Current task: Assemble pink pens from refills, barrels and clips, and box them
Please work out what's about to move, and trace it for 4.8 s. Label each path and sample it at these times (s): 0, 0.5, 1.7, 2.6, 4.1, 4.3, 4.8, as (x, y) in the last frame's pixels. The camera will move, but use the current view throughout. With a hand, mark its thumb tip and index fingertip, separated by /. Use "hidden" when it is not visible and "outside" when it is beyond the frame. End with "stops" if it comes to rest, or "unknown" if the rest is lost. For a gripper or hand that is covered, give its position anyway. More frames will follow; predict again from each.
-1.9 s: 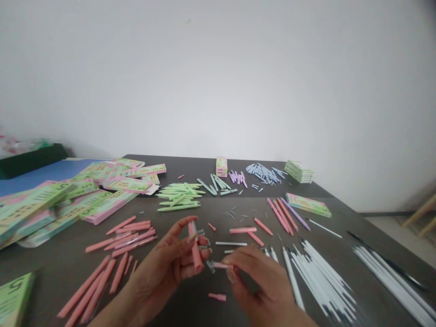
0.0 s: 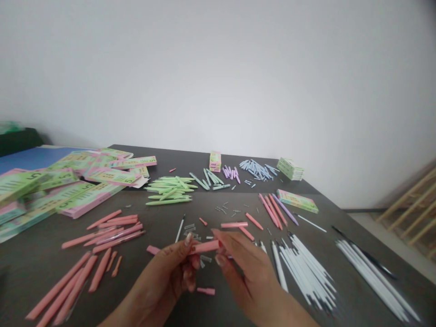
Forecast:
pink upper pen barrel with clip: (206, 246) (194, 244) (196, 243) (191, 240) (200, 255) stops
white pen refill: (212, 238) (212, 238) (219, 232) (200, 222) (210, 239) stops
left hand: (199, 242)/(201, 255) (201, 240)/(204, 252) (203, 245)/(202, 255) (198, 241)/(204, 244) (206, 254)/(212, 263) (207, 255)/(212, 263) (205, 252)/(213, 242)
right hand: (224, 258)/(210, 237) (238, 229)/(229, 229) (242, 226)/(233, 230) (257, 207)/(252, 199) (225, 223)/(223, 217) (225, 221)/(221, 217) (228, 218)/(223, 216)

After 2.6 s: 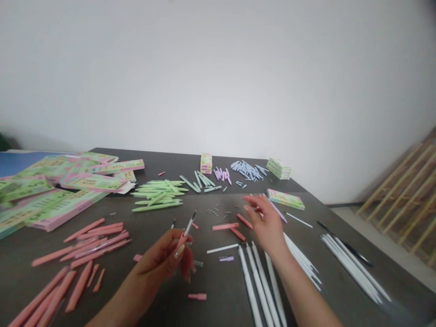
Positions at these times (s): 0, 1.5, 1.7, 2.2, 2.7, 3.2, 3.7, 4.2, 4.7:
pink upper pen barrel with clip: (180, 246) (190, 260) (190, 260) (190, 259) (189, 259) (187, 258) (172, 246) (140, 232) (137, 232)
white pen refill: (189, 226) (200, 244) (200, 243) (201, 243) (200, 244) (197, 244) (181, 227) (151, 201) (149, 200)
small metal spring: hidden (209, 225) (209, 226) (210, 228) (208, 230) (203, 235) (189, 213) (157, 187) (155, 187)
left hand: (188, 246)/(194, 249) (196, 259)/(202, 268) (197, 260)/(203, 267) (195, 257)/(204, 246) (194, 256)/(206, 247) (194, 256)/(205, 245) (180, 244)/(188, 247) (152, 221)/(158, 220) (154, 218)/(157, 220)
right hand: (247, 208)/(242, 200) (214, 226)/(212, 220) (215, 224)/(210, 221) (218, 220)/(213, 219) (218, 221)/(213, 222) (204, 234)/(199, 236) (227, 215)/(221, 207) (230, 219)/(221, 217) (246, 225)/(243, 226)

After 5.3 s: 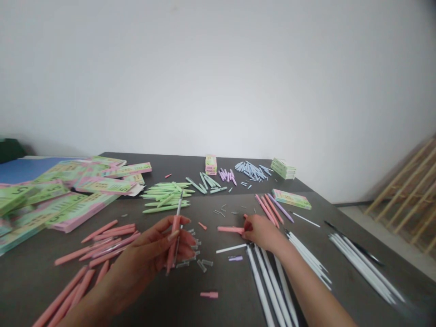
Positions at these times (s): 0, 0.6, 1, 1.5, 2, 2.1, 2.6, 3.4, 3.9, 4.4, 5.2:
pink upper pen barrel with clip: (173, 243) (175, 241) (178, 243) (186, 252) (195, 261) (197, 261) (197, 260) (204, 271) (207, 271) (210, 270) (197, 258)
white pen refill: (179, 206) (180, 206) (183, 210) (193, 218) (202, 225) (204, 228) (205, 228) (209, 245) (213, 248) (217, 250) hidden
small metal spring: (182, 193) (183, 193) (187, 196) (196, 206) (205, 212) (208, 215) (208, 215) (212, 228) hidden hidden hidden
pink tapered lower pen barrel: (246, 234) (246, 234) (241, 230) (231, 220) (211, 239) (210, 240) (208, 241) (221, 229) (236, 216) (231, 224) (221, 245)
left hand: (184, 231)/(189, 224) (182, 236)/(184, 224) (185, 236)/(188, 227) (199, 247)/(200, 237) (210, 261)/(210, 243) (212, 264)/(212, 244) (214, 264)/(214, 248) (218, 277)/(220, 263) unknown
right hand: (246, 235)/(245, 234) (253, 233)/(243, 236) (242, 234)/(241, 235) (227, 226)/(224, 223) (208, 246)/(208, 242) (205, 249)/(207, 242) (204, 250)/(204, 235) (232, 221)/(227, 223) (246, 212)/(239, 205) (235, 222)/(230, 221) (223, 247)/(224, 251)

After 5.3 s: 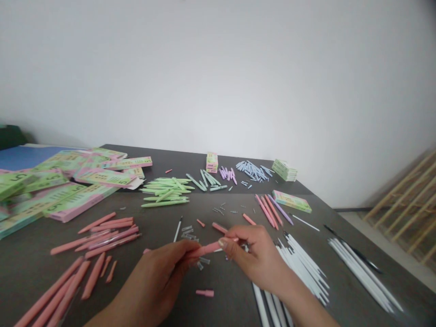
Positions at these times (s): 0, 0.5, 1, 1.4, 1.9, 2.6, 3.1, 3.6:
pink upper pen barrel with clip: (193, 253) (188, 249) (189, 246) (189, 247) (187, 249) (169, 224) (149, 247) (155, 241)
pink tapered lower pen barrel: (218, 245) (214, 242) (215, 240) (213, 242) (207, 248) (192, 259) (165, 302) (172, 291)
left hand: (194, 258)/(201, 256) (191, 253)/(198, 252) (189, 251)/(197, 251) (189, 251)/(197, 251) (171, 253)/(194, 250) (139, 204)/(166, 199) (158, 219)/(144, 253) (160, 216)/(154, 249)
right hand: (221, 241)/(226, 258) (219, 237)/(218, 253) (215, 242)/(212, 241) (217, 238)/(214, 249) (209, 242)/(208, 260) (195, 249)/(189, 276) (165, 293)/(166, 323) (169, 291)/(158, 320)

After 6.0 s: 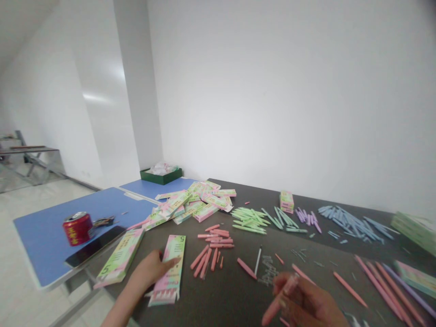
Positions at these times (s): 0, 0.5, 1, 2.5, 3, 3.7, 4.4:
pink upper pen barrel with clip: hidden hidden (317, 229) (296, 207) (297, 209) (300, 210) hidden
green and pink pen box: (170, 267) (200, 232) (263, 196) (273, 203) (275, 205) (274, 201) (279, 208)
left hand: (179, 255)/(166, 260) (206, 224)/(212, 225) (264, 193)/(272, 190) (273, 199)/(283, 196) (277, 202)/(283, 196) (276, 203)/(281, 197) (279, 205)/(287, 202)

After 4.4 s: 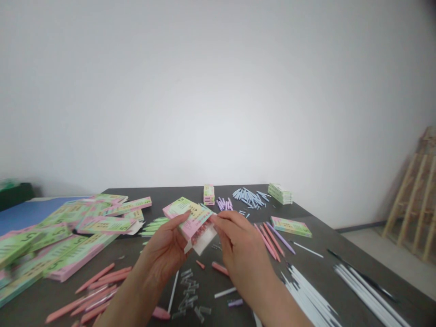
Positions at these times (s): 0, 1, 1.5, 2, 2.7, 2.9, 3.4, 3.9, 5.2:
right hand: (223, 226)/(207, 224) (219, 223)/(209, 220) (216, 225)/(210, 226) (216, 226)/(215, 234) (209, 235)/(206, 241) (209, 238)/(203, 240) (205, 238)/(202, 242) (207, 241)/(200, 246) (188, 249)/(193, 226)

